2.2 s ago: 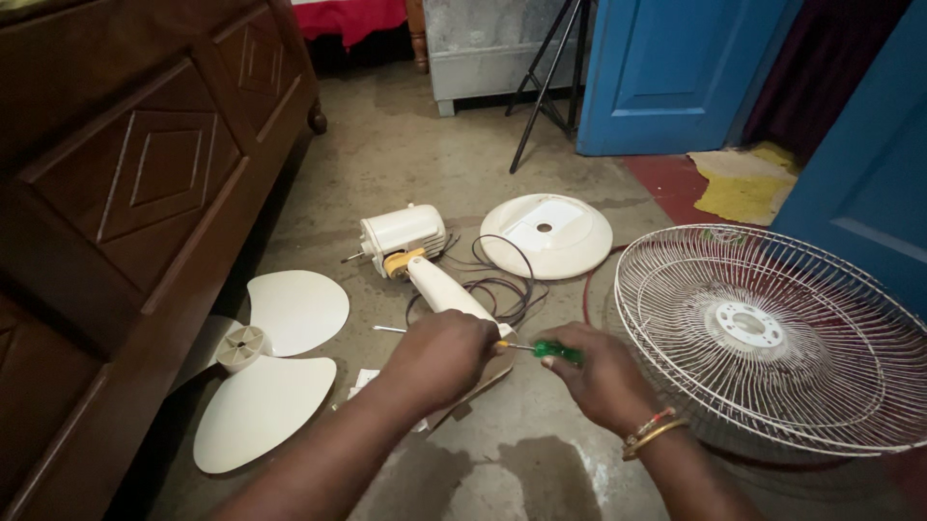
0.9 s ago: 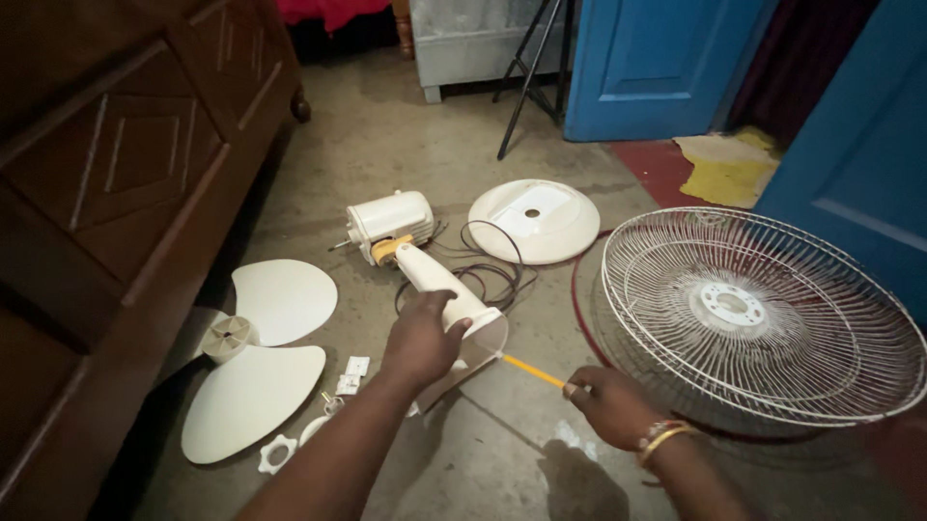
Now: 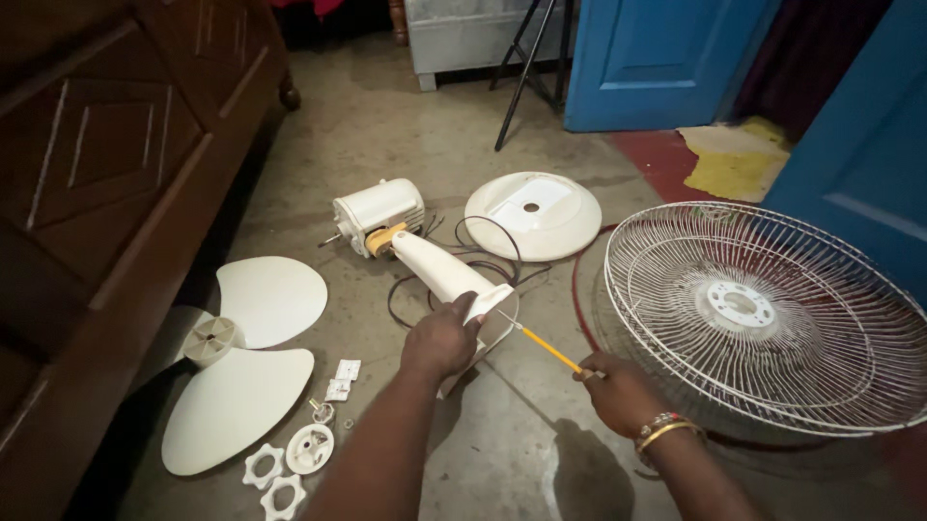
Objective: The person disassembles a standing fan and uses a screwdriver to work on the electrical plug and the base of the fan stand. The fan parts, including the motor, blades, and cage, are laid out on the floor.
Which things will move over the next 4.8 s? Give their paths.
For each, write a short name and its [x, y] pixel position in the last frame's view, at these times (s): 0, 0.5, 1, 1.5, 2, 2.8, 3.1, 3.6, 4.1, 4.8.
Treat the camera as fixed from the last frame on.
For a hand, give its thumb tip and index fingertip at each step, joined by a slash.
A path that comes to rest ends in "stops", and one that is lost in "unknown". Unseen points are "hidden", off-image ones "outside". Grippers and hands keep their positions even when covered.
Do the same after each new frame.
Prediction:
yellow screwdriver with green handle: [559, 356] [560, 355] [560, 356] [560, 355] [559, 355] [539, 375] stops
right hand: [583, 379]/[579, 379] [583, 374]/[578, 374] [582, 374]/[576, 374] [583, 373]/[577, 373] [581, 373]/[575, 375] [557, 395]/[549, 409] [555, 381]/[552, 400] [550, 380]/[557, 398] [557, 389]/[539, 405] [556, 377]/[554, 418]

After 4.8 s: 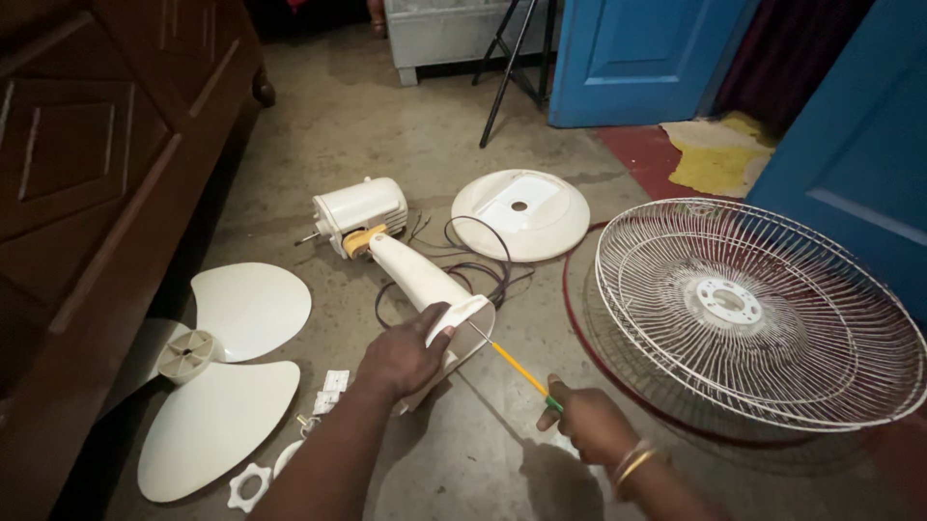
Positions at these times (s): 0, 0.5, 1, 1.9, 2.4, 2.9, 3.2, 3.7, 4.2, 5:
left hand: [449, 330]/[442, 304] [448, 329]/[441, 304] [448, 329]/[439, 302] [444, 326]/[437, 304] [437, 322]/[422, 322] [437, 323]/[423, 320] [436, 323]/[423, 323] [438, 323]/[426, 314] stops
right hand: [546, 380]/[544, 421] [548, 382]/[552, 420] [536, 388]/[551, 402] [539, 384]/[553, 399] [551, 380]/[561, 415] [549, 382]/[565, 404] [558, 367]/[564, 397] [557, 382]/[548, 404] [552, 365]/[561, 394] [544, 377]/[555, 400]

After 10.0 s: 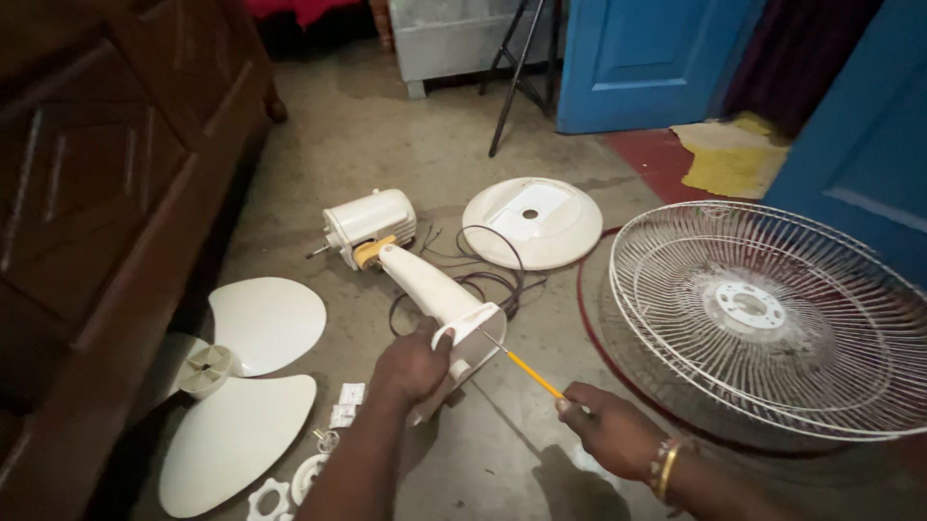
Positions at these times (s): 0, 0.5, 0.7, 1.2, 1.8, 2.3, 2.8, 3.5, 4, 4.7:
right hand: [556, 398]/[562, 416] [586, 400]/[587, 415] [579, 383]/[583, 392] [573, 378]/[574, 392] [571, 378]/[572, 393] [566, 387]/[564, 415] [551, 408]/[566, 415] [549, 400]/[565, 408] [551, 410]/[561, 419] [549, 412]/[569, 415]

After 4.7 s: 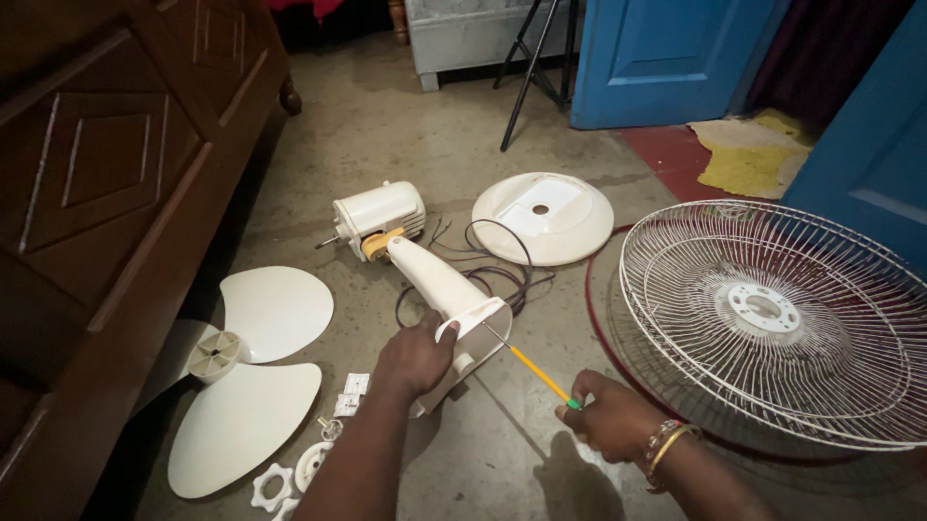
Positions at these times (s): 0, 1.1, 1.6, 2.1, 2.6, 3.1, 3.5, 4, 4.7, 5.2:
yellow screwdriver with green handle: [552, 385] [556, 383] [553, 385] [555, 381] [556, 386] [556, 374] [574, 385] [571, 375] stops
left hand: [453, 326]/[438, 328] [451, 326]/[437, 325] [452, 325]/[437, 326] [452, 326]/[437, 324] [453, 325]/[438, 326] [469, 344]/[488, 317] [478, 334]/[484, 333] [485, 328]/[487, 327] [498, 330]/[498, 323] [503, 321]/[494, 321]
right hand: [555, 412]/[576, 416] [567, 401]/[573, 412] [569, 404]/[573, 419] [563, 403]/[585, 409] [565, 407]/[584, 410] [572, 406]/[597, 386] [582, 403]/[606, 393] [580, 394]/[604, 383] stops

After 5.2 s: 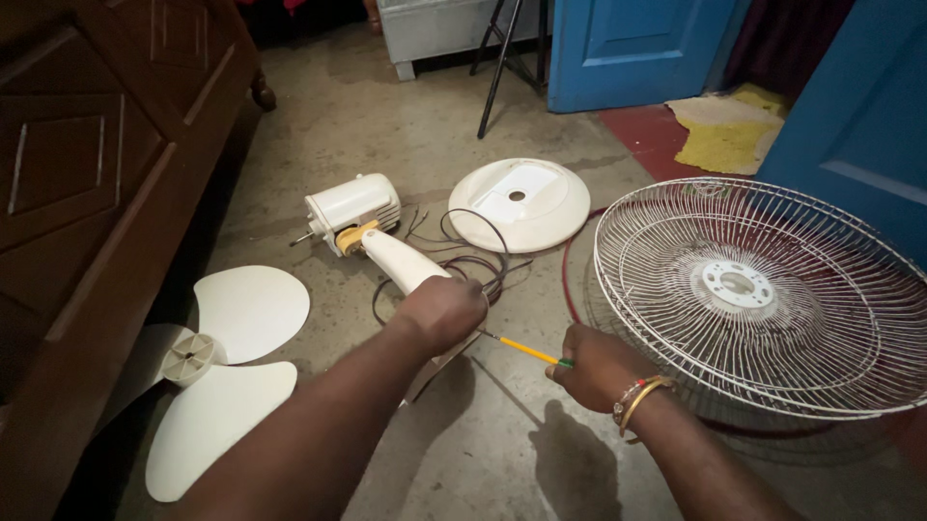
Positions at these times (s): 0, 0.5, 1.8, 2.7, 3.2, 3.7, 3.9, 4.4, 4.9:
yellow screwdriver with green handle: [543, 356] [534, 364] [528, 378] [527, 377] [529, 385] [522, 383] stops
left hand: [474, 308]/[465, 308] [394, 398]/[389, 397] [300, 453]/[289, 438] [434, 327]/[423, 315] [433, 328]/[422, 305] stops
right hand: [550, 373]/[575, 363] [542, 380]/[563, 369] [537, 396]/[561, 390] [543, 390]/[549, 389] [553, 400]/[551, 402] [544, 398]/[543, 401] stops

